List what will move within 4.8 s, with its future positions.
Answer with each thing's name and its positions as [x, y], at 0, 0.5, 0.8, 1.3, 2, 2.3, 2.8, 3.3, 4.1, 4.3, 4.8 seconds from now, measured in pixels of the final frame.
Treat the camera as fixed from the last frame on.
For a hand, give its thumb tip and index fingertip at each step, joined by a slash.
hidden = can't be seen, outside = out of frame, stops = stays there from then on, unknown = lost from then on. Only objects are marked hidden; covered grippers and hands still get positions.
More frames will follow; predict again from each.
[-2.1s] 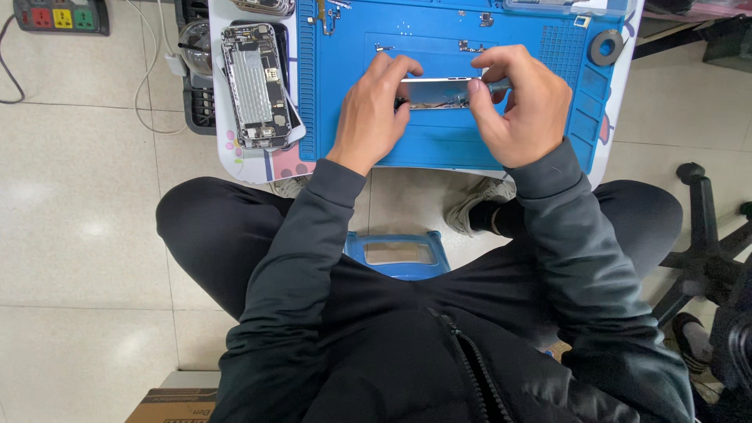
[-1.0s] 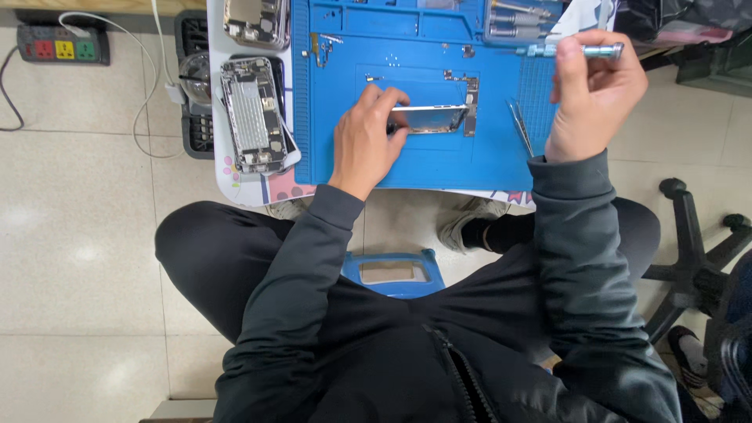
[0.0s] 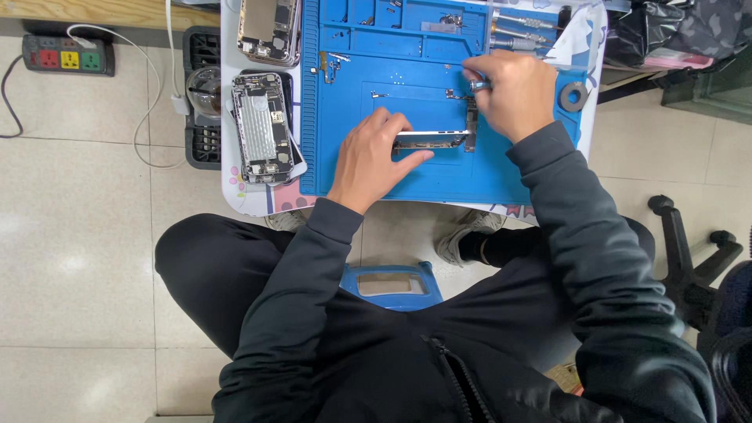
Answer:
light blue precision screwdriver: [481, 85] [465, 60] [465, 60] [467, 51] [455, 57] [450, 62] [454, 61] [460, 60] [501, 135] [504, 132] [487, 139]
left hand: [427, 151]/[408, 134] [416, 153]/[406, 135] [414, 151]/[406, 132] [410, 154]/[405, 133] [417, 157]/[404, 135] [425, 159]/[405, 135] [423, 137]/[406, 134] [416, 118]/[422, 108] [425, 117]/[426, 116] stops
right hand: [486, 77]/[466, 71] [474, 52]/[460, 51] [471, 53]/[456, 45] [475, 57]/[462, 46] [466, 49]/[459, 48] [463, 49]/[463, 51] [470, 53]/[461, 49] [469, 55]/[462, 45] [481, 119]/[479, 120] [482, 117]/[478, 121] [464, 124]/[462, 127]

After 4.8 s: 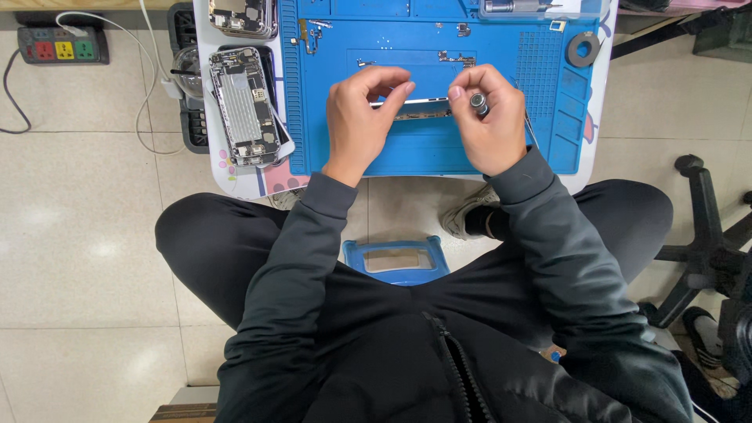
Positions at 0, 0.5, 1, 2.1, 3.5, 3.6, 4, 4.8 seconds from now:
light blue precision screwdriver: [479, 103] [444, 123] [442, 122] [432, 142] [495, 79] [493, 78] [484, 80] [477, 84]
left hand: [411, 85]/[410, 79] [410, 102]/[418, 100] [413, 102]/[416, 106] [410, 95]/[417, 98] [411, 87]/[417, 95] stops
right hand: [453, 88]/[452, 92] [430, 102]/[431, 104] [430, 102]/[429, 102] [421, 113]/[420, 101] [466, 70]/[466, 77] [462, 73]/[461, 80] [455, 72]/[453, 80] [447, 76]/[445, 84]

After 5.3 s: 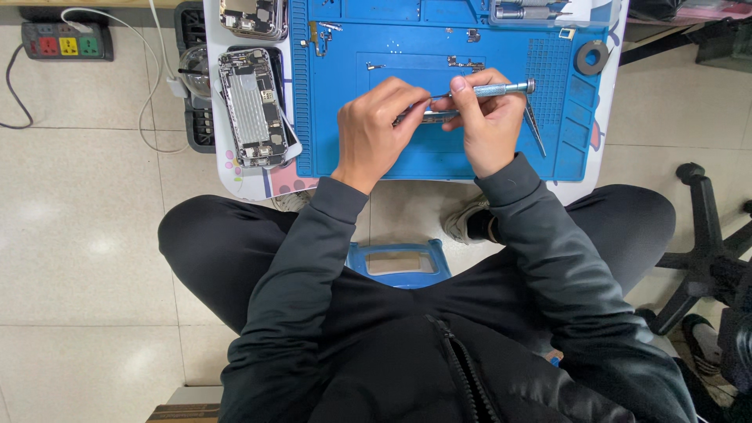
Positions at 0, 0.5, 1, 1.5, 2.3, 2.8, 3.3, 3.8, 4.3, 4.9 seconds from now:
silver phone back housing: [431, 116] [430, 117] [423, 116] [416, 115] [405, 116] [403, 117] [402, 118] stops
light blue precision screwdriver: [486, 90] [493, 86] [496, 80] [453, 106] [425, 96] [422, 99] [420, 102] [419, 103] [416, 110] hidden
left hand: [419, 92]/[428, 101] [425, 98]/[421, 96] [382, 122]/[397, 117] [384, 125]/[393, 113] [384, 125]/[383, 117] [385, 127]/[380, 120] [385, 124]/[383, 120] [384, 124]/[382, 120] [381, 121]/[388, 113] [382, 120]/[393, 105]
right hand: [456, 83]/[454, 90] [467, 81]/[460, 81] [470, 71]/[474, 77] [457, 92]/[445, 99] [402, 95]/[414, 101] [400, 96]/[414, 104] [398, 99]/[411, 106] [395, 100]/[410, 106] [390, 102]/[394, 96] [399, 95]/[396, 93]

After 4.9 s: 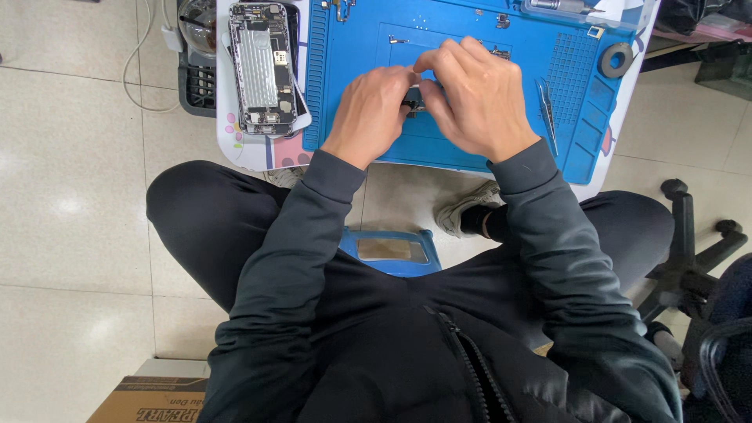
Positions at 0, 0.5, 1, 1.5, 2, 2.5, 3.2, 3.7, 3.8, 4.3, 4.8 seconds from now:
silver phone back housing: [418, 99] [418, 97] [420, 99] [415, 100] [414, 99] [418, 99] [418, 99] [420, 98] [419, 97] [432, 98] [447, 94]
light blue precision screwdriver: hidden hidden hidden hidden hidden hidden [440, 81] [444, 85] [443, 84] [459, 88] [592, 92]
left hand: [399, 100]/[413, 85] [397, 100]/[404, 92] [400, 100]/[403, 94] [399, 101]/[400, 98] [397, 101]/[410, 80] [394, 102]/[402, 94] [402, 104]/[407, 88] [401, 106]/[406, 89] [399, 102]/[407, 89] [403, 103]/[409, 91] [424, 103]/[407, 104]
right hand: [429, 73]/[425, 70] [427, 69]/[420, 71] [419, 75]/[422, 71] [406, 69]/[415, 65] [428, 71]/[422, 68] [425, 71]/[416, 69] [416, 70]/[418, 67] [420, 72]/[418, 71] [418, 70]/[417, 69] [433, 76]/[433, 63] [592, 82]/[610, 93]

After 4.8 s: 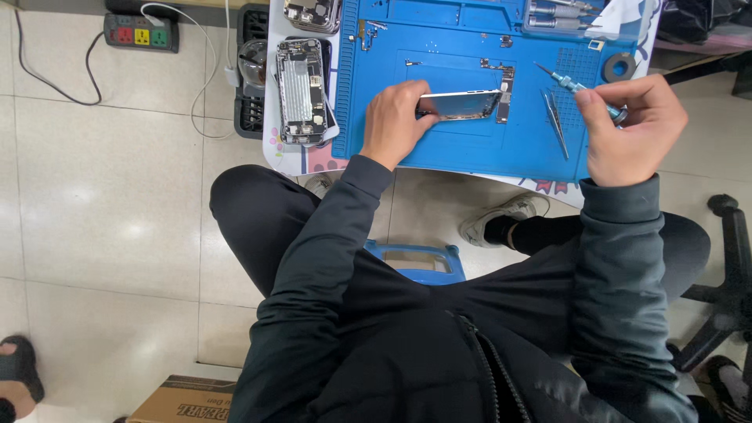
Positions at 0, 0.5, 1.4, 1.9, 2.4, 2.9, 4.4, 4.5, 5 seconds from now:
silver phone back housing: [456, 106] [455, 107] [456, 109] [456, 109] [447, 112] [446, 110] [439, 89] stops
light blue precision screwdriver: [582, 93] [638, 70] [603, 108] [603, 103] [600, 109] stops
left hand: [437, 115]/[421, 115] [431, 117]/[427, 106] [429, 120]/[433, 105] [424, 117]/[430, 101] [426, 122]/[430, 107] [425, 122]/[431, 104] [456, 118]/[442, 88] [457, 118]/[442, 87] [460, 117]/[452, 97]
right hand: [581, 84]/[600, 93] [641, 88]/[644, 68] [599, 115]/[613, 103] [585, 100]/[626, 79] [455, 124]/[447, 90] [444, 118]/[444, 88] [475, 113]/[468, 110] [476, 114]/[467, 108] [472, 115]/[474, 107]

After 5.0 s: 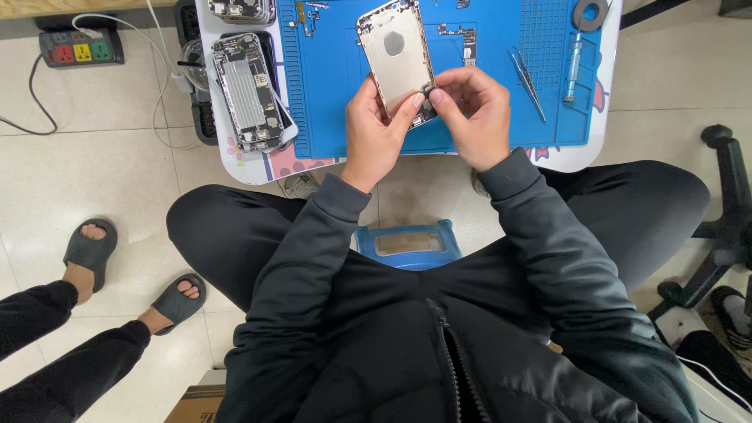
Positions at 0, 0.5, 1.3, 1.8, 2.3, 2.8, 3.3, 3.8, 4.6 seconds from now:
silver phone back housing: [397, 62] [393, 62] [381, 98] [403, 99] stops
phone logic board: [469, 52] [469, 52] [469, 52] [469, 52] [469, 52] [469, 63] [468, 60] [479, 66] [442, 123]
left hand: [420, 97]/[409, 75] [414, 93]/[412, 75] [375, 66]/[366, 44] [387, 105]/[378, 87] [387, 109]/[381, 88] [387, 105]/[381, 84] [388, 105]/[382, 83] [398, 96]/[389, 74] [443, 101]/[455, 134]
right hand: [434, 91]/[435, 82] [437, 88]/[435, 83] [416, 129]/[418, 114] [425, 131]/[431, 120] [427, 125]/[435, 120] [470, 94]/[466, 25] [468, 93]/[461, 24] [477, 69]/[471, 29] [457, 106]/[453, 81]

